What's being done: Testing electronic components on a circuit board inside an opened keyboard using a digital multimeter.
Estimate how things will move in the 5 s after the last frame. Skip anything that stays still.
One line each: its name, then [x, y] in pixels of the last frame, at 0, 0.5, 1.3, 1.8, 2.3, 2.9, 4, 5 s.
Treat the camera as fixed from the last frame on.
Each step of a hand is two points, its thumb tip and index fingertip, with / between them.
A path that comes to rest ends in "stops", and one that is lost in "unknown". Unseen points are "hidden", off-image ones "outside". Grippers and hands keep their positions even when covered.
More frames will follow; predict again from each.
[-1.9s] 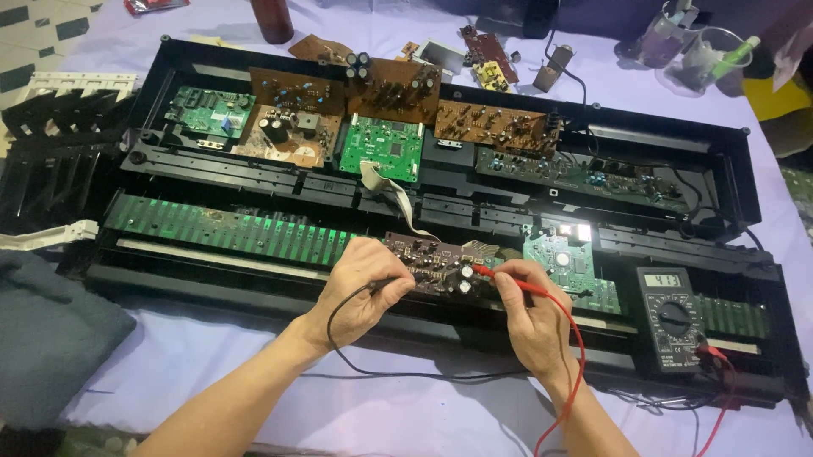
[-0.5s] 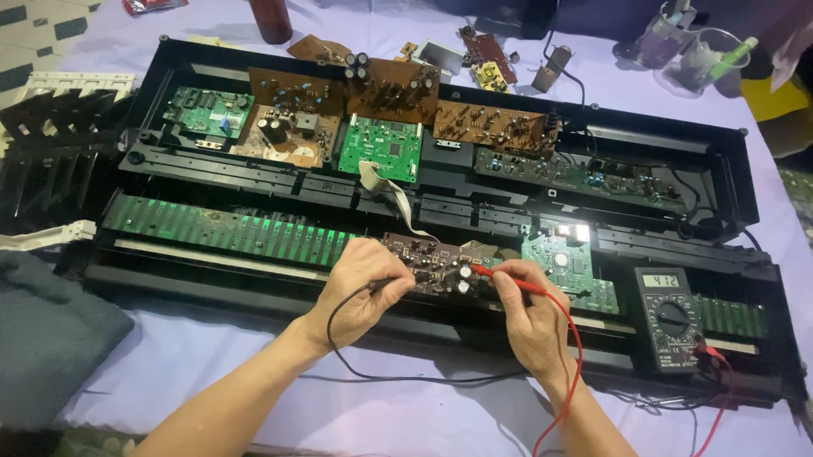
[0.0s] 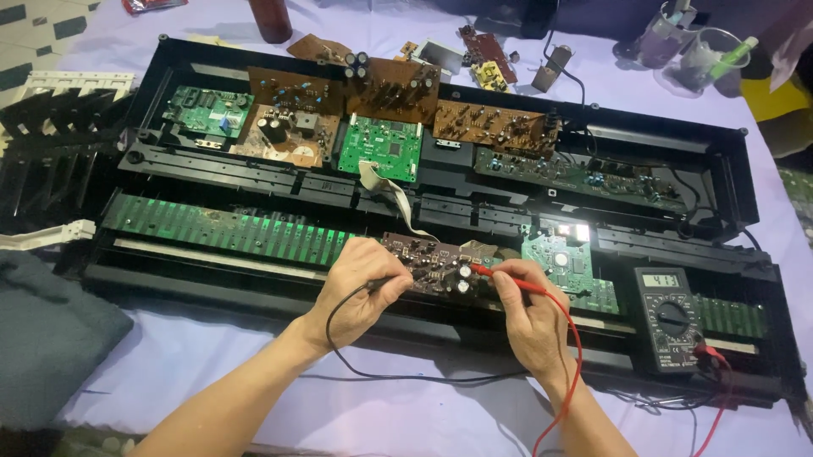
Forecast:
left hand: [408, 281]/[405, 288] [410, 284]/[405, 290] [410, 276]/[404, 289] [411, 277]/[407, 288] [411, 277]/[405, 289] [399, 267]/[400, 282] [405, 274]/[402, 287] [415, 284]/[412, 289]

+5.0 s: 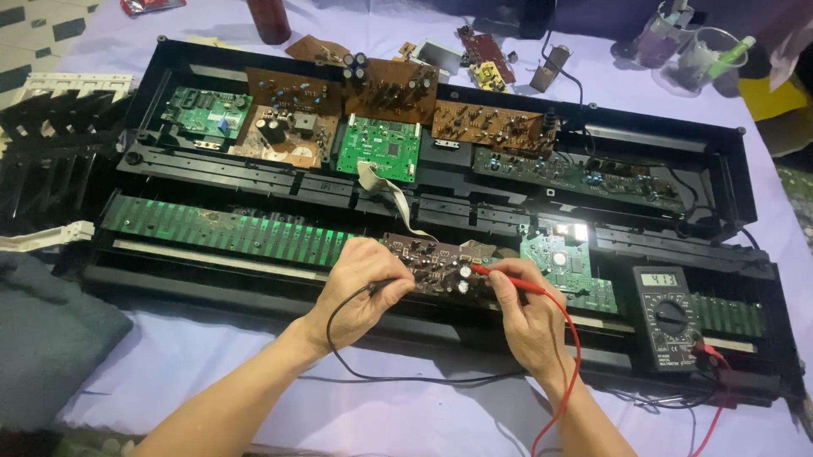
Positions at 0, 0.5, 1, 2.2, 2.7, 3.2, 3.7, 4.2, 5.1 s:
black multimeter probe: [386, 282] [387, 283] [387, 283] [389, 284] [382, 283] [383, 283] [386, 285] [368, 272] [365, 270]
left hand: [414, 284]/[411, 289] [415, 284]/[410, 289] [415, 284]/[410, 291] [415, 283]/[408, 294] [409, 278]/[402, 291] [410, 280]/[403, 293] [414, 284]/[405, 295] [394, 262]/[387, 282] [389, 261]/[388, 281]

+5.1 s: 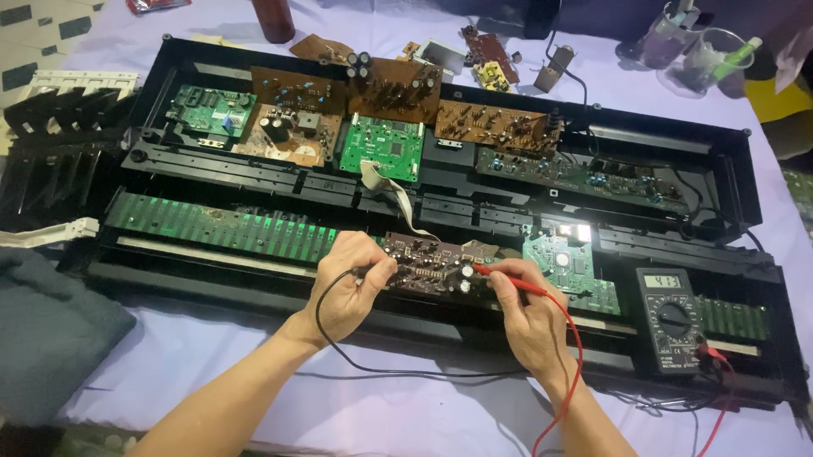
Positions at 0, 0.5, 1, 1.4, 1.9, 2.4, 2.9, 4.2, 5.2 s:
black multimeter probe: [367, 269] [366, 270] [342, 255] [352, 259] [353, 263] [347, 257] [356, 268] [372, 270] [373, 274]
left hand: [391, 260]/[390, 280] [390, 257]/[391, 277] [364, 239]/[368, 261] [372, 242]/[373, 270] [375, 248]/[376, 274] [368, 238]/[370, 268] [381, 252]/[381, 273] [397, 265]/[386, 284] [397, 270]/[388, 286]
right hand: [495, 273]/[490, 269] [495, 273]/[489, 269] [495, 273]/[488, 270] [495, 274]/[489, 273] [493, 274]/[487, 271] [494, 273]/[488, 271] [511, 272]/[499, 277] [517, 283]/[506, 281] [510, 282]/[498, 280]

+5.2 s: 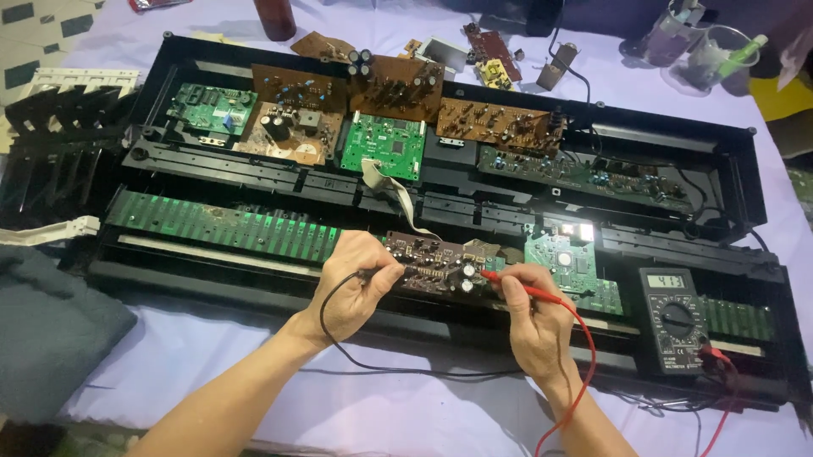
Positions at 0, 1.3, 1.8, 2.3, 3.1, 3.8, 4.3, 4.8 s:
black multimeter probe: [375, 272] [374, 274] [375, 273] [369, 270] [362, 266] [358, 264] stops
left hand: [399, 268]/[390, 284] [400, 269]/[390, 287] [399, 268]/[390, 285] [393, 265]/[387, 281] [386, 255]/[374, 279] [382, 253]/[370, 277] stops

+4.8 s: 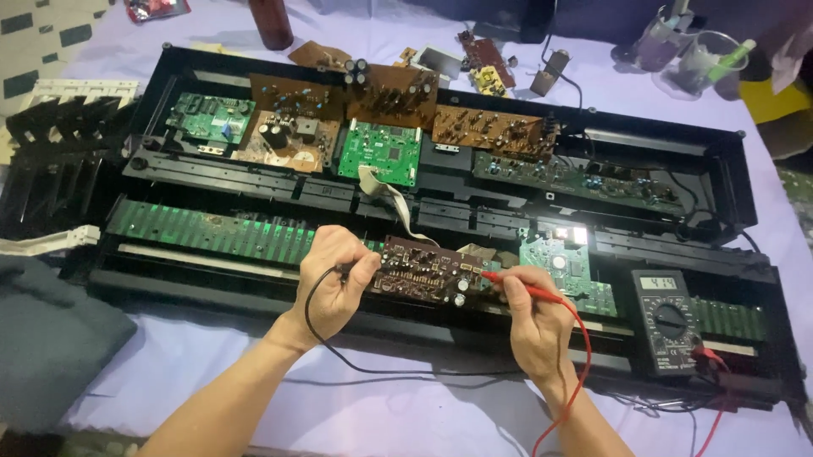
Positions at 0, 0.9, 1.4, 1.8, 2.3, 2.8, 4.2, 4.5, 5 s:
red multimeter probe: [521, 288] [525, 283] [524, 284] [501, 319] [480, 314] [478, 311] [473, 309] stops
black multimeter probe: [353, 267] [359, 267] [359, 268] [376, 281] stops
left hand: [374, 257]/[364, 278] [381, 258]/[371, 280] [379, 259]/[373, 279] [397, 277]/[397, 291] stops
right hand: [514, 281]/[501, 278] [513, 276]/[500, 274] [518, 277]/[500, 272] [491, 313]/[478, 309] [468, 313]/[463, 308] [464, 314]/[459, 302] stops

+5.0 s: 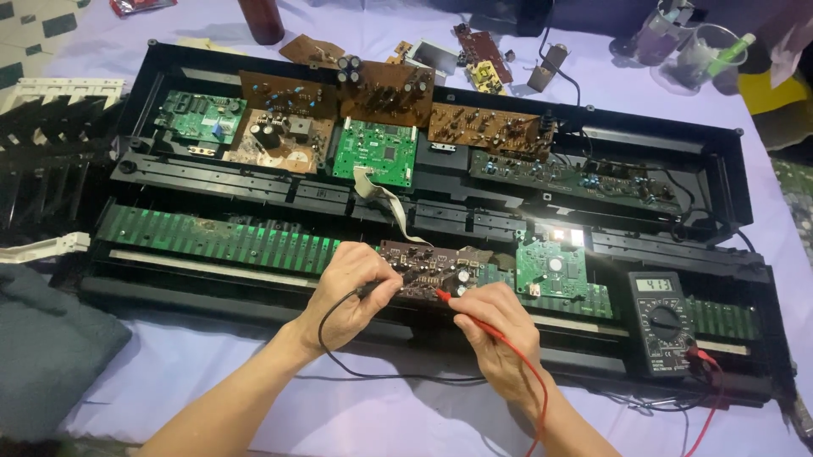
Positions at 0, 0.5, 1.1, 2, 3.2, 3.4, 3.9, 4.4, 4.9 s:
red multimeter probe: [467, 315] [466, 313] [471, 316] [472, 313] [479, 309] [479, 305] stops
right hand: [461, 320]/[452, 305] [460, 320]/[452, 304] [462, 316]/[454, 306] [464, 317]/[456, 307] [471, 311]/[460, 300] [472, 308]/[461, 297] stops

